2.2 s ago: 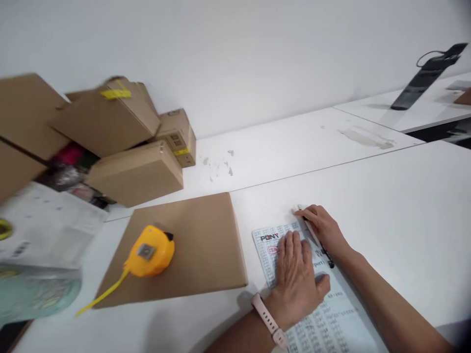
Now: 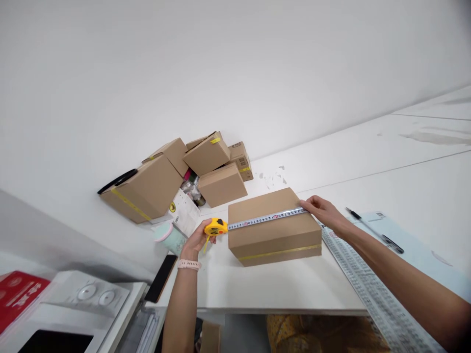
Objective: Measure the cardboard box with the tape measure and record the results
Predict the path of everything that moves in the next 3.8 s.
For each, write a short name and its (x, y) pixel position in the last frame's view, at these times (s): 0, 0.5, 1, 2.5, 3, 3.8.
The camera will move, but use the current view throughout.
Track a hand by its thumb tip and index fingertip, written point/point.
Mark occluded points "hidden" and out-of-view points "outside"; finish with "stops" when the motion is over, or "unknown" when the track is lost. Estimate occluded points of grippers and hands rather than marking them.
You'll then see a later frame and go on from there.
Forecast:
yellow tape measure: (216, 228) (217, 227) (236, 258) (262, 282) (221, 261) (310, 299)
left hand: (214, 217)/(219, 226) (214, 216)/(219, 226) (229, 255)/(239, 236) (266, 284)/(255, 262) (225, 257)/(219, 244) (325, 314)/(306, 276)
right hand: (296, 200)/(309, 209) (295, 203)/(305, 210) (297, 186)/(305, 193) (294, 182)/(288, 185) (301, 205)/(298, 203) (295, 191)/(271, 188)

